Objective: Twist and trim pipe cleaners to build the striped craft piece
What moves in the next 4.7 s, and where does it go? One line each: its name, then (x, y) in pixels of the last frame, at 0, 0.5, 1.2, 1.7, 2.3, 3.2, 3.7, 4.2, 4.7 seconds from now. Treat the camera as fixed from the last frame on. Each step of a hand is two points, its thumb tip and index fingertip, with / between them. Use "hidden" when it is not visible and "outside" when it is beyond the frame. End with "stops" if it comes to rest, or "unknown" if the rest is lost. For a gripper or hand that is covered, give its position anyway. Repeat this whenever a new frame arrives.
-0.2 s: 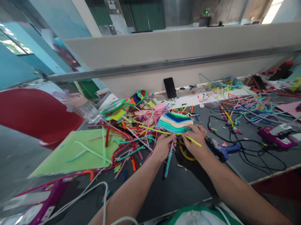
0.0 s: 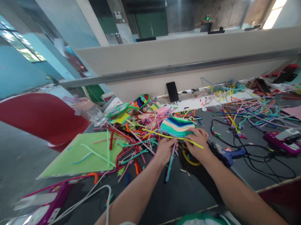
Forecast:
striped pipe-cleaner fan with blue handle: (177, 129) (175, 128) (172, 126) (171, 125) (180, 129) (181, 128) (181, 129) (176, 127) (179, 129)
long yellow pipe cleaner: (173, 138) (172, 136) (167, 134) (169, 134) (178, 137) (179, 137) (177, 137) stops
left hand: (178, 137)/(177, 140) (176, 136)/(175, 138) (175, 134)/(173, 136) (173, 134)/(172, 135) (182, 139)/(181, 139) (182, 139)/(180, 138) (182, 138)/(180, 141) stops

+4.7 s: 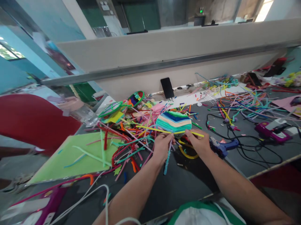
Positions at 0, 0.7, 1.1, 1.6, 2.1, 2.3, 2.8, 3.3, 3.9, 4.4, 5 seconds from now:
striped pipe-cleaner fan with blue handle: (174, 125) (175, 124) (172, 123) (172, 122) (172, 123) (172, 124) (174, 124) (166, 120) (175, 123) (177, 124) (181, 120)
long yellow pipe cleaner: (170, 133) (171, 133) (171, 132) (171, 130) (171, 132) (171, 133) (175, 133) (168, 130) (174, 133) (174, 134) (180, 130)
left hand: (174, 133)/(173, 137) (176, 136)/(176, 137) (173, 135)/(173, 134) (174, 136)/(175, 135) (171, 133)/(171, 135) (172, 133)/(171, 135) (172, 133)/(171, 137) (165, 129)/(166, 131) (175, 134)/(172, 135) (175, 136)/(172, 136) (169, 132)/(173, 139)
right hand: (186, 131)/(189, 141) (175, 131)/(173, 132) (175, 133)/(173, 134) (173, 133)/(174, 135) (173, 136)/(171, 135) (173, 136)/(171, 136) (178, 132)/(178, 135) (184, 129)/(187, 126) (174, 135)/(176, 132) (174, 138)/(175, 135) (180, 131)/(181, 128)

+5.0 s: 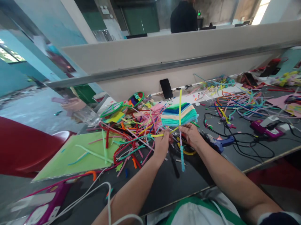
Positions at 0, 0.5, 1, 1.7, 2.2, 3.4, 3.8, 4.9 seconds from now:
striped pipe-cleaner fan with blue handle: (179, 118) (175, 121) (172, 123) (173, 129) (169, 126) (171, 116) (180, 109) (166, 117)
long yellow pipe cleaner: (179, 127) (179, 130) (174, 133) (174, 130) (170, 132) (172, 121) (181, 117) (166, 125)
left hand: (168, 129)/(172, 136) (173, 139)/(179, 131) (171, 137)/(176, 133) (170, 134)/(176, 130) (166, 137)/(172, 134) (170, 125)/(171, 127) (176, 131)/(176, 131) (171, 124)/(171, 124)
right hand: (178, 128)/(180, 126) (178, 131)/(178, 130) (175, 136)/(175, 135) (177, 134)/(176, 132) unknown

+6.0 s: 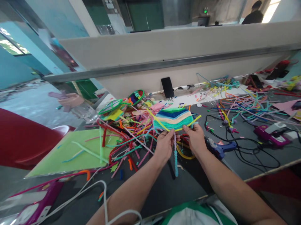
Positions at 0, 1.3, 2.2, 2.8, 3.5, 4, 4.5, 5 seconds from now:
striped pipe-cleaner fan with blue handle: (174, 121) (168, 121) (168, 121) (170, 121) (170, 123) (170, 123) (165, 121) (168, 122)
long yellow pipe cleaner: (172, 131) (168, 130) stops

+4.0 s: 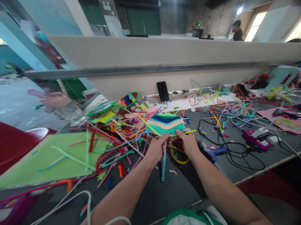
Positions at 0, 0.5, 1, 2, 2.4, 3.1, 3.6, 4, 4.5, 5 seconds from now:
striped pipe-cleaner fan with blue handle: (165, 127) (160, 125) (163, 126) (165, 126) (164, 127) (169, 125) (169, 129) (166, 125) (160, 119) (154, 119)
long yellow pipe cleaner: (164, 136) (160, 134) (162, 135) (163, 136) (161, 136) (168, 132) (165, 135) (161, 131) (156, 129) (151, 128)
left hand: (169, 133)/(170, 136) (167, 132)/(167, 135) (168, 133)/(169, 137) (166, 134)/(169, 139) (166, 133)/(167, 138) (162, 137)/(169, 132) (185, 142)/(183, 133) (179, 132)/(179, 131) (177, 131)/(175, 125) (170, 130)/(169, 125)
right hand: (177, 131)/(177, 128) (178, 130)/(180, 131) (181, 128)/(184, 131) (180, 129)/(184, 131) (180, 128)/(183, 129) (185, 126)/(188, 128) (183, 129)/(185, 132) (181, 130)/(184, 133) (178, 131)/(179, 133) (173, 135)/(174, 136)

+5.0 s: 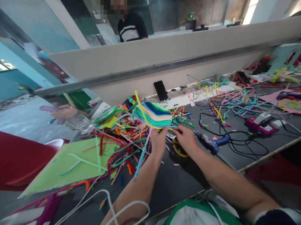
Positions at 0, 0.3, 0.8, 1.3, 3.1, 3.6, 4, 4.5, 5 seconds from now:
striped pipe-cleaner fan with blue handle: (153, 118) (157, 118) (159, 119) (160, 120) (167, 121) (167, 122) (166, 121) (161, 119) (158, 119)
long yellow pipe cleaner: (150, 127) (154, 127) (154, 126) (156, 127) (164, 131) (164, 131) (162, 130) (162, 128) (160, 128)
left hand: (169, 126)/(167, 122) (173, 127)/(171, 124) (172, 128)/(170, 126) (173, 129)/(171, 127) (168, 128)/(166, 132) (168, 128)/(165, 132) (167, 128)/(165, 132) (163, 126)/(161, 128) (161, 126)/(160, 129)

